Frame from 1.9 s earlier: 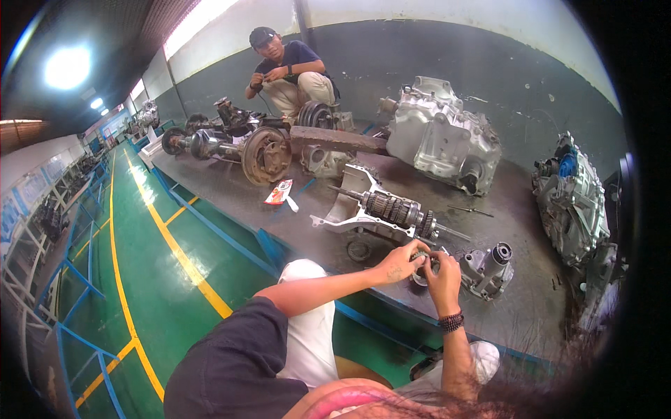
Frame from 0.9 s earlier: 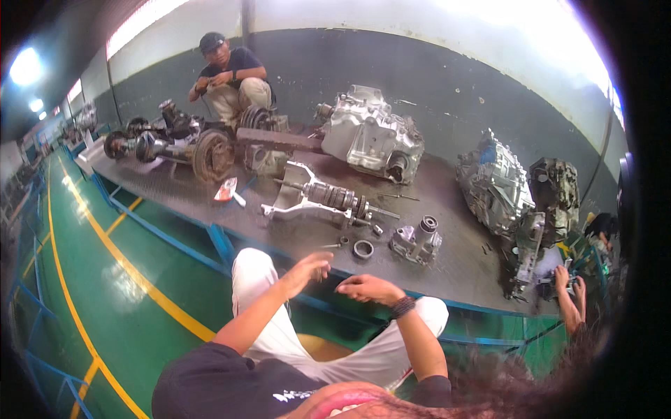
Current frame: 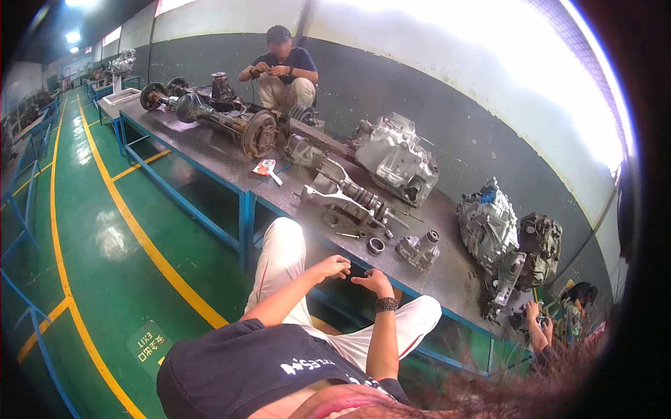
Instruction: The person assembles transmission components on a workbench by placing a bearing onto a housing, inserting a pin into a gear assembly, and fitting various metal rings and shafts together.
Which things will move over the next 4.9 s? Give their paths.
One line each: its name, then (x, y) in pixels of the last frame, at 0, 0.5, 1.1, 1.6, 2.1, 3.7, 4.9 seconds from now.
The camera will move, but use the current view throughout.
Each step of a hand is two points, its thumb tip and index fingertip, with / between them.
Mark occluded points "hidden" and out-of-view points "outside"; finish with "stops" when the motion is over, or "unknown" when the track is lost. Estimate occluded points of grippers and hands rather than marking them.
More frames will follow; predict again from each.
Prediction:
thin toothed synchronizer ring: hidden (390, 235) (397, 224) (387, 242) (395, 249) (390, 246) (381, 246)
left hand: (351, 263)/(350, 260) (378, 225)/(392, 211) (385, 218)/(394, 208) (371, 259)/(383, 235) (370, 249)/(383, 221) (372, 251)/(387, 229) (373, 253)/(390, 224)
right hand: (351, 277)/(368, 272) (386, 242)/(387, 231) (402, 227)/(402, 225) (393, 242)/(394, 241) (397, 247)/(398, 244) (385, 247)/(387, 241) (378, 244)/(382, 246)

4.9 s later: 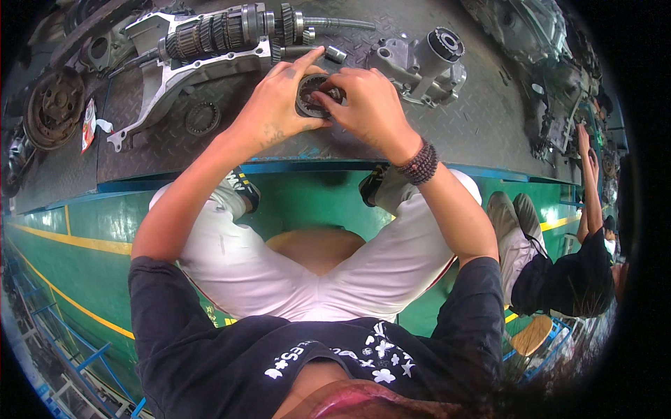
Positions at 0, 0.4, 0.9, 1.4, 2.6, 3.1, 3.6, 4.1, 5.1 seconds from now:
dark splined synchronizer sleeve: (316, 95) (315, 96) (315, 95) (318, 95) (321, 81) (329, 92) (327, 88) (328, 96) (328, 95)
thin toothed synchronizer ring: (328, 94) (327, 94) (330, 95) (327, 86) (346, 78) (351, 79) (351, 73) (371, 65) (352, 75)
left hand: (320, 117)/(324, 43) (318, 116)/(323, 46) (320, 119)/(326, 53) (320, 116)/(327, 55) (325, 97)/(316, 53) (330, 110)/(331, 60) (325, 108)/(329, 55) (324, 116)/(329, 55) (325, 116)/(320, 65)
right hand: (319, 96)/(331, 89) (315, 94)/(328, 87) (320, 94)/(328, 84) (336, 81)/(342, 76) (338, 81)/(337, 65) (341, 84)/(341, 64) (354, 75)/(346, 58) (356, 57)/(351, 41) (338, 71)/(335, 53)

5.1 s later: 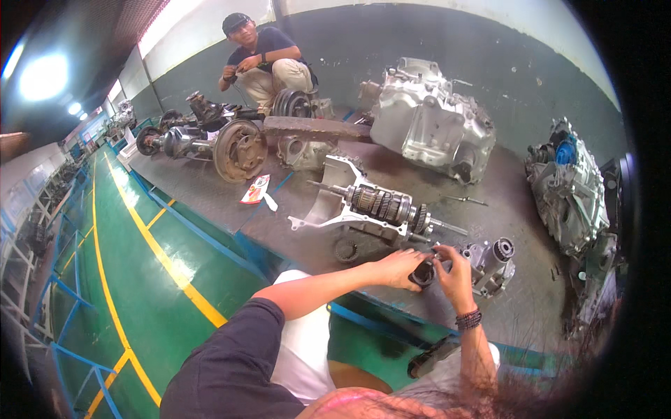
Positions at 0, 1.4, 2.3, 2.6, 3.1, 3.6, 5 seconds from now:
dark splined synchronizer sleeve: (423, 273) (433, 264) (414, 247) (416, 248) (421, 258) (435, 266) (431, 297)
thin toothed synchronizer ring: (442, 264) hidden (416, 272) stops
slim steel pin: hidden hidden hidden (410, 240) (421, 248) (440, 262) (433, 283)
left hand: (414, 289)/(425, 252) (427, 281)/(445, 238) (411, 243)/(412, 228) (416, 246)/(416, 236) (408, 243)/(409, 239) (419, 259)/(423, 251) (406, 285)/(403, 276)
right hand: (435, 259)/(437, 246) (457, 255)/(458, 253) (428, 250)/(423, 247) (433, 246)/(435, 241) (436, 255)/(439, 249) (446, 268)/(450, 260) (440, 290)/(446, 288)

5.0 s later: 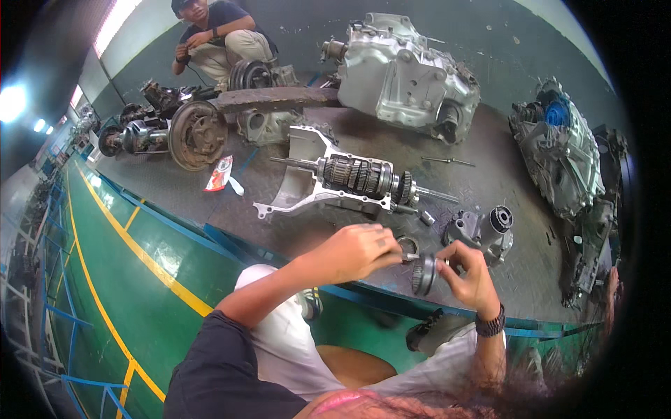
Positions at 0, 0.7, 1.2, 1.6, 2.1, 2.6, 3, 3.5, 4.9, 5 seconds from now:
dark splined synchronizer sleeve: (424, 274) (412, 268) (410, 235) (404, 258) (395, 244) (402, 247) (414, 251) (424, 258) (416, 254) (409, 254)
slim steel pin: (425, 258) (413, 267) (413, 239) (411, 252) (403, 237) (406, 251) (413, 250) (419, 241) (411, 252) (409, 253)
left hand: (394, 263)/(390, 252) (390, 263)/(387, 254) (393, 239)/(391, 232) (393, 246)/(389, 239) (383, 237)/(380, 230) (384, 242)/(384, 235) (389, 241)/(387, 234) (393, 241)/(388, 233) (388, 253)/(387, 245) (387, 253)/(387, 245)
right hand: (433, 265)/(439, 262) (428, 267)/(435, 265) (430, 245)/(436, 246) (429, 251)/(434, 253) (417, 245)/(421, 242) (426, 253)/(430, 252) (432, 254)/(434, 252) (435, 246)/(436, 246) (432, 257)/(431, 256) (428, 259)/(428, 259)

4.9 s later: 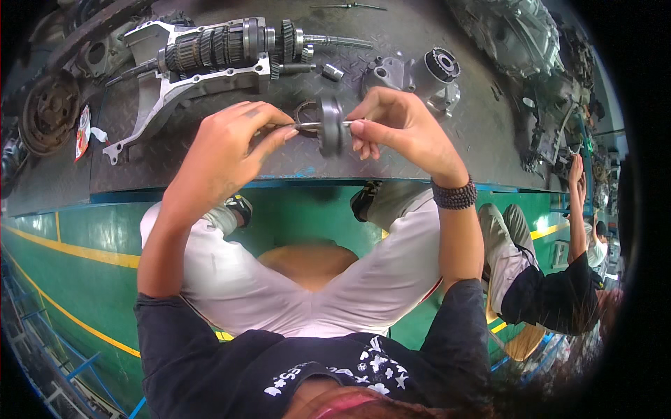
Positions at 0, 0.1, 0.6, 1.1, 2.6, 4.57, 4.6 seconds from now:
dark splined synchronizer sleeve: (330, 127) (321, 129) (333, 156) (314, 159) (301, 171) (306, 142) (305, 126)
slim steel pin: (323, 126) (321, 128) (332, 167) (322, 143) (295, 157) (297, 131) (296, 131)
left hand: (289, 137)/(285, 125) (288, 136)/(285, 124) (302, 177)/(298, 164) (296, 145)/(290, 135) (267, 153)/(264, 148) (284, 152)/(266, 165) (285, 143)/(265, 158)
right hand: (356, 127)/(355, 125) (351, 130)/(351, 129) (359, 172)/(366, 165) (349, 139)/(356, 136) (321, 166)/(320, 163) (317, 158)/(319, 161) (316, 149)/(317, 154)

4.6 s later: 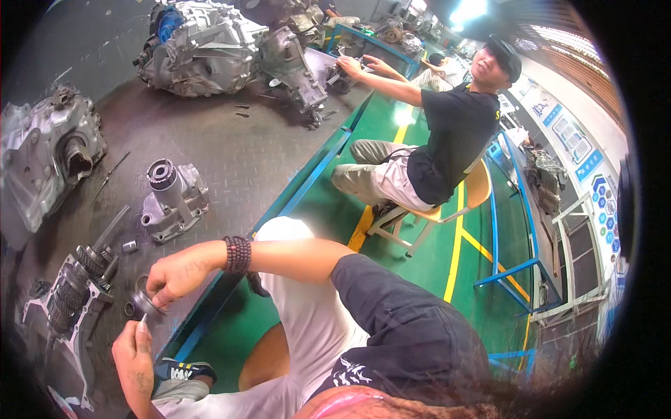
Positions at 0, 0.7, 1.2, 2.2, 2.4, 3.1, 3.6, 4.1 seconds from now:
dark splined synchronizer sleeve: (147, 305) (155, 300) (173, 307) (152, 299) (156, 303) (164, 316) (160, 299) (165, 303)
slim steel pin: (146, 313) (152, 295) (160, 308) (156, 300) (158, 302) (164, 306) (161, 306) (169, 293)
left hand: (146, 327)/(151, 343) (143, 309)/(150, 321) (160, 319)/(153, 314) (156, 315)/(147, 314) (167, 321)/(149, 314) (151, 312)/(146, 319) (174, 312)/(158, 312) (160, 303)/(158, 308)
right hand: (164, 312)/(173, 310) (160, 309)/(164, 299) (146, 292)/(170, 300) (166, 313)/(175, 296) (160, 314)/(171, 306) (165, 325)/(178, 310) (155, 294)/(181, 295) (164, 313)/(180, 300)

